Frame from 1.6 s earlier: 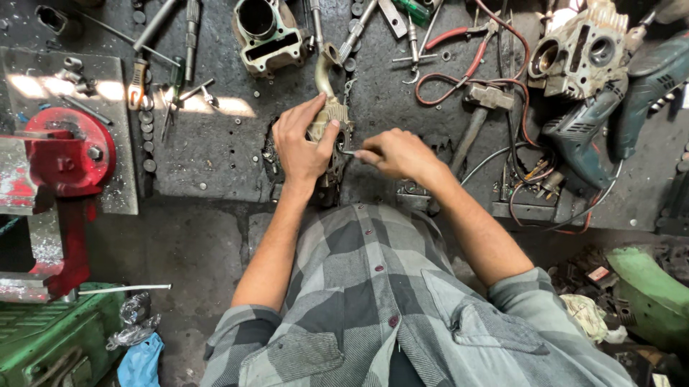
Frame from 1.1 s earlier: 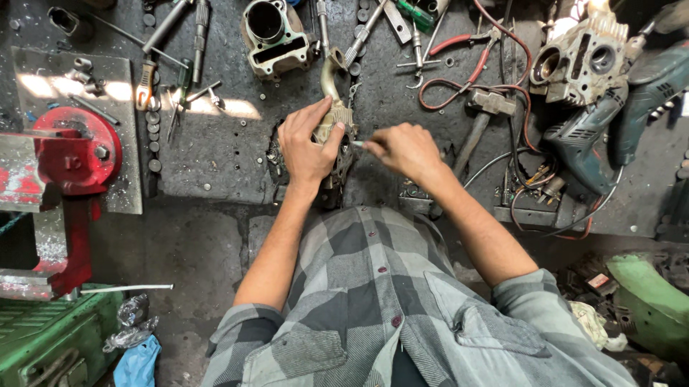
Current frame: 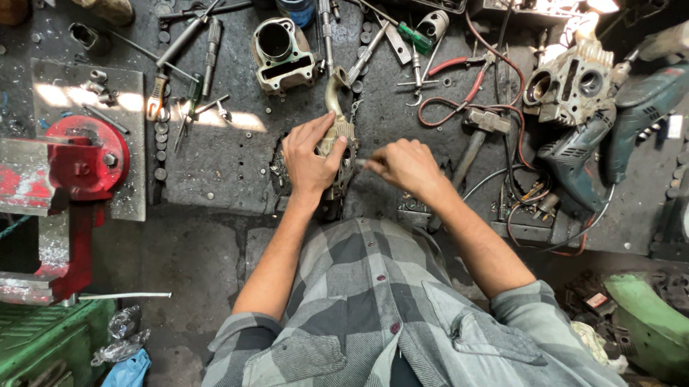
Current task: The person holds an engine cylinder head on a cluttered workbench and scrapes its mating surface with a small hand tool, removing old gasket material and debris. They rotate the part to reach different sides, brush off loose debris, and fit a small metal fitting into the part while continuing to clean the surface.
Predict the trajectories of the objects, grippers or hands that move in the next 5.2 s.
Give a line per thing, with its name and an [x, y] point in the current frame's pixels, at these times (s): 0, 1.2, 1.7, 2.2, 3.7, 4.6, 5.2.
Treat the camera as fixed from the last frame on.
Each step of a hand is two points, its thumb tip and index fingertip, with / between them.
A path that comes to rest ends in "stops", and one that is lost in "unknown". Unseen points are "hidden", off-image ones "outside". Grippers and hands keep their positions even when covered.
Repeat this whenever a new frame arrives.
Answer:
small metal scraper blade: [365, 162] [363, 160] [364, 161] [366, 157] [377, 155] [366, 155] [362, 159]
right hand: [365, 166]/[371, 160] [366, 162]/[372, 159] [365, 166]/[372, 157] [363, 157]/[380, 156] [373, 157]/[388, 156] [365, 156]/[380, 152] [362, 161]/[376, 164]

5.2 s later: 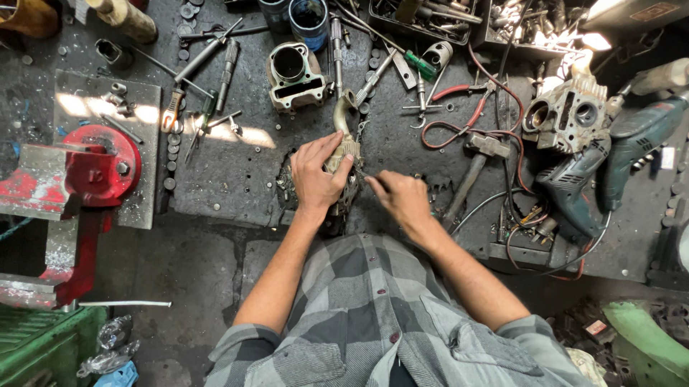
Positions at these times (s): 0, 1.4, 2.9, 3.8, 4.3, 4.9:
small metal scraper blade: [366, 177] [372, 173] [362, 178] [417, 151] [421, 152] [425, 153]
right hand: [367, 180]/[379, 183] [377, 180]/[378, 180] [366, 181]/[374, 177] [368, 176]/[378, 169] [365, 187]/[372, 181] [373, 170]/[382, 168]

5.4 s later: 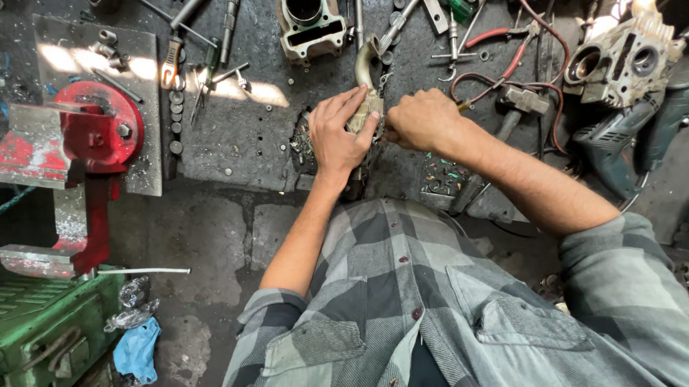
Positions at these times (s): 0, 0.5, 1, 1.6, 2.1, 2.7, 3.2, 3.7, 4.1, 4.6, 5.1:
small metal scraper blade: [463, 106] [459, 100] [459, 107] [461, 111] [385, 141] [455, 104] [459, 106] [385, 142] [381, 138] [384, 143] [376, 143]
right hand: [388, 143]/[405, 130] [390, 137]/[410, 124] [387, 139]/[405, 126] [387, 136]/[409, 132] [386, 142]/[401, 141] [384, 136]/[405, 122] [387, 138]/[404, 121] [389, 148]/[401, 143] [385, 143]/[391, 141] [385, 145]/[397, 151] [378, 146]/[383, 150]

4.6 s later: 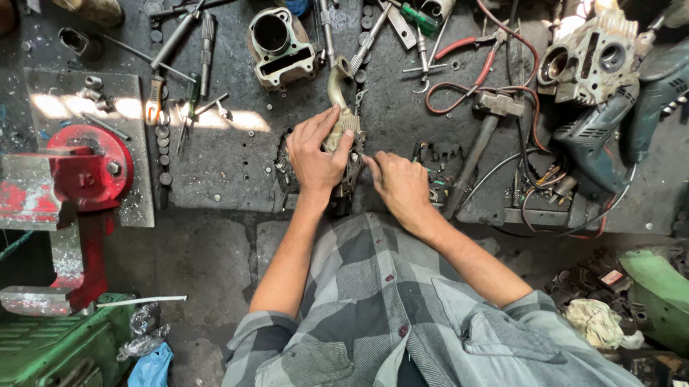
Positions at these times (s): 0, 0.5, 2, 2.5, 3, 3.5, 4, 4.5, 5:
small metal scraper blade: [365, 158] [358, 159] [362, 152] [364, 153] [368, 144] [406, 135] [412, 133] [367, 134] [367, 136]
left hand: [349, 133]/[338, 108] [349, 134]/[337, 108] [349, 132]/[338, 107] [349, 132]/[338, 108] [334, 98]/[318, 89] [353, 78]/[347, 78] [262, 141]/[287, 123] [269, 155]/[285, 152] [272, 153]/[289, 151]
right hand: [366, 160]/[380, 165] [359, 162]/[366, 165] [366, 157]/[378, 161] [369, 157]/[382, 154] [367, 150]/[387, 150] [411, 137]/[408, 154] [418, 142]/[425, 137] [374, 146]/[371, 135] [381, 135]/[382, 130]

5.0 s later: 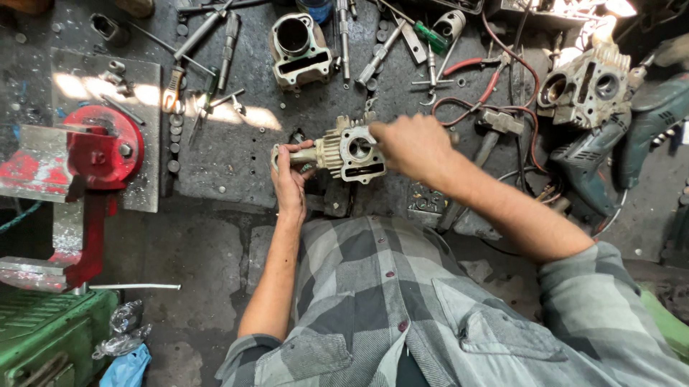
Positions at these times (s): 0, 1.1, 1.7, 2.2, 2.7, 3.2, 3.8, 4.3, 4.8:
cylinder head with curved intake pipe: [351, 153] [292, 120] [292, 117] [309, 126] stops
cylinder head with oval-flanged pipe: [589, 85] [589, 85] [591, 71] [456, 158] [405, 186] [382, 162] [386, 167] [395, 169] [400, 173]
small metal scraper blade: [374, 141] hidden hidden hidden [490, 160] [462, 147] [414, 177] [409, 171] [419, 178]
left hand: [281, 150]/[297, 150] [320, 153]/[297, 124] [291, 138]/[263, 105] [299, 162]/[287, 148] [396, 219]/[372, 173] [389, 202]/[345, 180] [394, 204]/[338, 166] [399, 207]/[346, 170] [401, 209]/[350, 172]
right hand: [387, 142]/[388, 137] [559, 110]/[585, 109] [559, 86]/[647, 54] [450, 187]/[467, 145] [445, 196]/[409, 167] [465, 155]/[464, 145] [414, 186]/[413, 175] [416, 179]/[415, 171] [422, 175]/[421, 167]

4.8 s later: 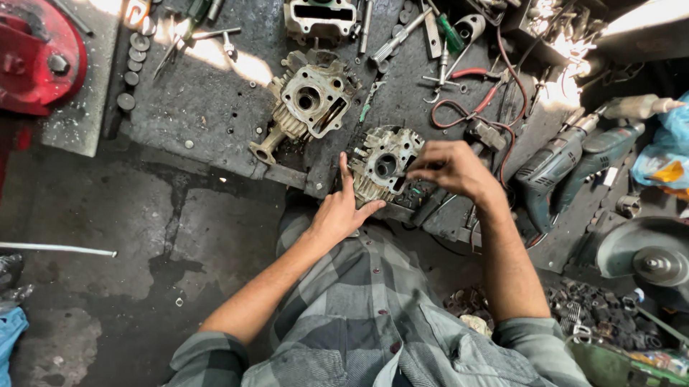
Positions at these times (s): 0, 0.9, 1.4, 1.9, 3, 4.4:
cylinder head with oval-flanged pipe: [386, 166] [402, 158] [408, 159] [407, 160] [419, 165] [419, 167]
small metal scraper blade: [407, 175] [438, 173] [427, 182] [427, 175] [440, 170] [434, 171]
left hand: [380, 202]/[335, 154] [372, 169]/[389, 119] [352, 177]/[332, 157] [380, 156]/[332, 128] [387, 139]/[349, 116] [428, 121]/[405, 83]
right hand: [411, 173]/[410, 165] [437, 182]/[439, 173] [429, 178]/[430, 170] [429, 176]/[430, 170] [440, 171]/[442, 164] [440, 181]/[437, 173]

